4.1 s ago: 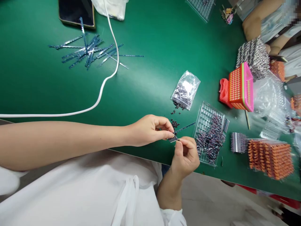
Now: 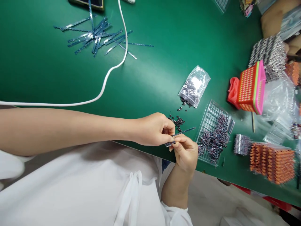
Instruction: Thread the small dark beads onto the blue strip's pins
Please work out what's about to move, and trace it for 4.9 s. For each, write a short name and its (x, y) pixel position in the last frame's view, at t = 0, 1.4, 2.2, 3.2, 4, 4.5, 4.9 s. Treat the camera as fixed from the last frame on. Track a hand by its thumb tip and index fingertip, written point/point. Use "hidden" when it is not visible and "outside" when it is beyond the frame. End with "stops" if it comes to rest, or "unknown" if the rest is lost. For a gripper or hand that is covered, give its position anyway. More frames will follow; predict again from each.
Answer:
long blue strip: (185, 131) (192, 128) (190, 115) (189, 115) (193, 130) stops
bunch of small purple-silver pins: (168, 144) (178, 138) (178, 127) (176, 127) (182, 142) stops
small purple-silver pin: (174, 142) (191, 141) hidden hidden hidden hidden hidden
left hand: (172, 139)/(168, 142) (178, 134)/(174, 136) (179, 125)/(175, 126) (178, 124)/(175, 125) (182, 139)/(182, 139) stops
right hand: (174, 142)/(174, 141) (197, 148)/(196, 147) (182, 137)/(181, 132) (175, 136)/(174, 135) (184, 139)/(186, 139) stops

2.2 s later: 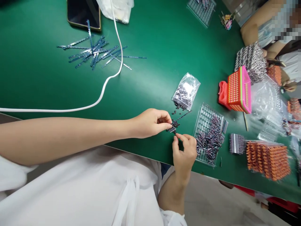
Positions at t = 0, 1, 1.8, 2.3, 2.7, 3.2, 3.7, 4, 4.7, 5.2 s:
long blue strip: (182, 117) (182, 117) (185, 131) (185, 131) (185, 131) (186, 129) (186, 128) (185, 125) (185, 128) (185, 129)
bunch of small purple-silver pins: (172, 129) (170, 129) (175, 142) (175, 143) (176, 143) (176, 142) (175, 142) (175, 138) stops
left hand: (172, 126)/(170, 128) (171, 126)/(169, 128) (175, 140)/(175, 140) (175, 140)/(175, 140) (174, 140)/(175, 140) (175, 140)/(174, 139) (175, 139)/(174, 138) (176, 136)/(173, 135) (175, 138)/(174, 137) (174, 138)/(173, 138)
right hand: (177, 138)/(176, 134) (171, 138)/(169, 137) (178, 140)/(181, 140) (177, 142)/(181, 140) (177, 141)/(180, 140) (177, 141)/(181, 140) (177, 141)/(179, 141) stops

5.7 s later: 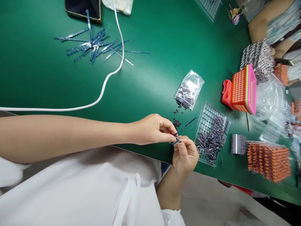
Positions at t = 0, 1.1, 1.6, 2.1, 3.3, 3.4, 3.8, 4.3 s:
long blue strip: (187, 125) (185, 128) (185, 127) (185, 129) (185, 131) stops
bunch of small purple-silver pins: (175, 143) (171, 143) (173, 144) (172, 145) (170, 146) stops
small purple-silver pin: (178, 141) (175, 141) (176, 142) (176, 143) (174, 145) stops
left hand: (176, 141)/(175, 139) (173, 140)/(171, 141) (175, 141)/(171, 142) (174, 141)/(170, 143) (173, 141)/(170, 144) (173, 141)/(169, 144) stops
right hand: (180, 142)/(179, 143) (176, 141)/(177, 142) (178, 143)/(177, 145) (177, 144)/(176, 145) (175, 146)/(174, 145) (174, 146)/(174, 144) stops

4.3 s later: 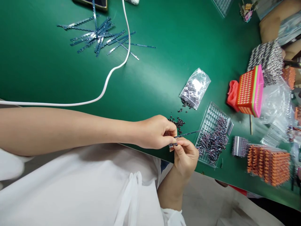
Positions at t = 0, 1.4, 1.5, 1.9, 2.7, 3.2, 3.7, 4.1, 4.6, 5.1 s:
long blue strip: (189, 134) (188, 135) (188, 134) (191, 128) (193, 136) (193, 115) (193, 116) (193, 117) (197, 128) (197, 136)
bunch of small purple-silver pins: (171, 145) (169, 146) (170, 145) (177, 137) (176, 143) (177, 128) (177, 129) (178, 129) (183, 143) (182, 144)
small purple-silver pin: (176, 144) (174, 144) (174, 143) (180, 138) (184, 144) (204, 140) hidden hidden hidden hidden
left hand: (174, 140)/(171, 144) (175, 141)/(170, 146) (175, 140)/(171, 144) (176, 138)/(178, 135) (177, 140)/(173, 142) (179, 126)/(176, 127) (179, 126)/(176, 127) (179, 126)/(175, 127) (183, 140)/(180, 140) (182, 142)/(182, 142)
right hand: (176, 145)/(176, 143) (174, 144)/(174, 143) (174, 143)/(174, 142) (181, 139)/(179, 139) (193, 148)/(191, 146) (202, 144)/(204, 140) (180, 135)/(178, 131) (178, 135)/(177, 134) (183, 140)/(186, 140) (183, 140)/(186, 141)

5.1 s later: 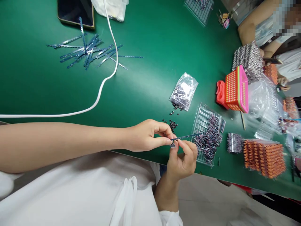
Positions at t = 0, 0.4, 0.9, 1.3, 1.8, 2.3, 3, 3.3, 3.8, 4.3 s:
long blue strip: (187, 136) (186, 138) (186, 141) (185, 139) (186, 138) (186, 139) (185, 129) stops
left hand: (173, 143)/(174, 143) (172, 143)/(173, 144) (171, 143)/(171, 145) (172, 144)/(172, 145) (172, 143)/(172, 144) (172, 142)/(172, 143) (173, 139)/(171, 139) (172, 138)/(171, 139) (172, 139)/(170, 140) (171, 140)/(168, 141)

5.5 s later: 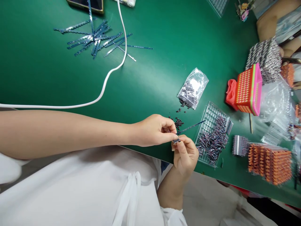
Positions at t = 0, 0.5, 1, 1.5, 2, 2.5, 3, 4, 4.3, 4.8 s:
long blue strip: (191, 127) (192, 127) (192, 126) (192, 126) (190, 133) (189, 134) (187, 136) (191, 135) (187, 146) (192, 125)
bunch of small purple-silver pins: (175, 141) (176, 141) (175, 141) (175, 142) (173, 145) (171, 146) (170, 147) (175, 141) (173, 147) (178, 133)
small purple-silver pin: (179, 141) (179, 140) (179, 141) (178, 142) (176, 144) (175, 145) (174, 146) (177, 142) (175, 145) (214, 142)
left hand: (178, 138)/(173, 140) (178, 137)/(174, 139) (177, 138)/(173, 139) (177, 139)/(172, 141) (176, 141)/(171, 144) (175, 142)/(170, 146) (175, 142)/(170, 147) (173, 138)/(171, 142) (172, 143)/(170, 147) (177, 132)/(173, 132)
right hand: (179, 141)/(177, 141) (180, 142)/(178, 141) (180, 142)/(179, 141) (179, 142)/(178, 142) (176, 145)/(177, 143) (176, 146)/(177, 144) (174, 146)/(175, 144) (178, 143)/(177, 141) (179, 146)/(175, 145) (217, 146)/(217, 143)

